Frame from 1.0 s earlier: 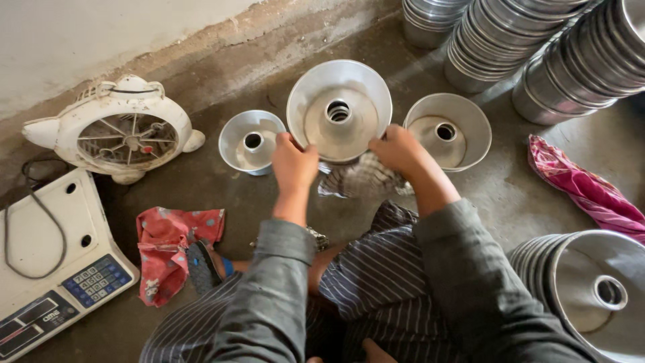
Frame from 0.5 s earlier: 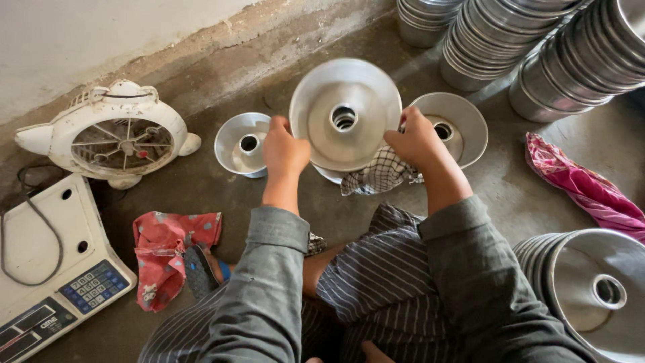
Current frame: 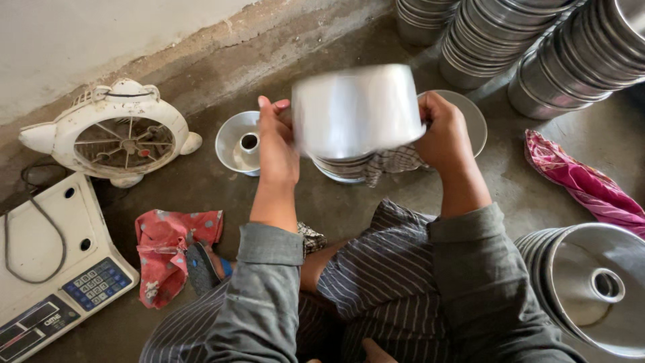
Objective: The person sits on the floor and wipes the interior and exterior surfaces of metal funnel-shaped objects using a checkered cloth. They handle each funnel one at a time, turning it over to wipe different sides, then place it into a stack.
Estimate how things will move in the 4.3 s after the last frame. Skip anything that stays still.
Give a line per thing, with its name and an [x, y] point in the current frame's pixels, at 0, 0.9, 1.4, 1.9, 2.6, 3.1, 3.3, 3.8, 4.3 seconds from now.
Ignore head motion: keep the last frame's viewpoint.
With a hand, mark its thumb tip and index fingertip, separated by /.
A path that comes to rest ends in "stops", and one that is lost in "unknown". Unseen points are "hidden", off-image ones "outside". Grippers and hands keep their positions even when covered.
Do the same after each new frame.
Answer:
aluminium tube cake pan: [355, 111] [351, 114] [317, 145] [241, 194] [297, 209] [285, 221] [258, 229] [254, 209] [220, 205]
black and white checkered cloth: [391, 164] [388, 166] [368, 184] [291, 151] [289, 166] [288, 175] [287, 178] [318, 122] [256, 189]
left hand: [259, 98]/[290, 99] [283, 102]/[300, 100] [249, 145]/[266, 124] [186, 195]/[213, 183] [265, 231]/[280, 216] [241, 224]/[276, 212] [225, 212]/[258, 212] [188, 204]/[224, 191] [176, 219]/[205, 198]
right hand: [404, 121]/[411, 113] [397, 130]/[407, 123] [362, 140]/[359, 136] [312, 108]/[311, 111] [274, 196]/[267, 191] [272, 191]/[262, 188] [267, 246]/[250, 223] [364, 108]/[339, 79] [266, 236]/[263, 223]

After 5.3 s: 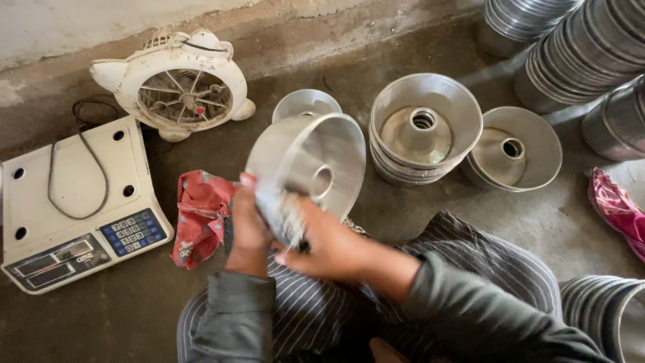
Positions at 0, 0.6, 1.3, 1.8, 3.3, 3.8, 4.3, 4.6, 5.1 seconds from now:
aluminium tube cake pan: [307, 169] [303, 182] [315, 170] [315, 176] [313, 177] [312, 171] [305, 159] [295, 182] [259, 159]
black and white checkered cloth: [286, 217] [296, 226] [347, 185] [351, 188] [350, 159] [351, 148] [339, 166] [350, 177] [367, 152]
left hand: [260, 179]/[273, 169] [255, 178]/[273, 178] [300, 202]/[298, 180] [300, 212]/[300, 187] [305, 197]/[308, 184] [308, 193]/[310, 181] [291, 181]/[301, 174] [210, 172]/[244, 173] [185, 168]/[216, 150]
right hand: [292, 248]/[281, 212] [301, 247]/[283, 216] [333, 173]/[316, 157] [342, 180]/[319, 162] [341, 173]/[313, 166] [332, 180]/[315, 165] [306, 228]/[296, 198] [323, 223]/[309, 195] [378, 143]/[369, 133]

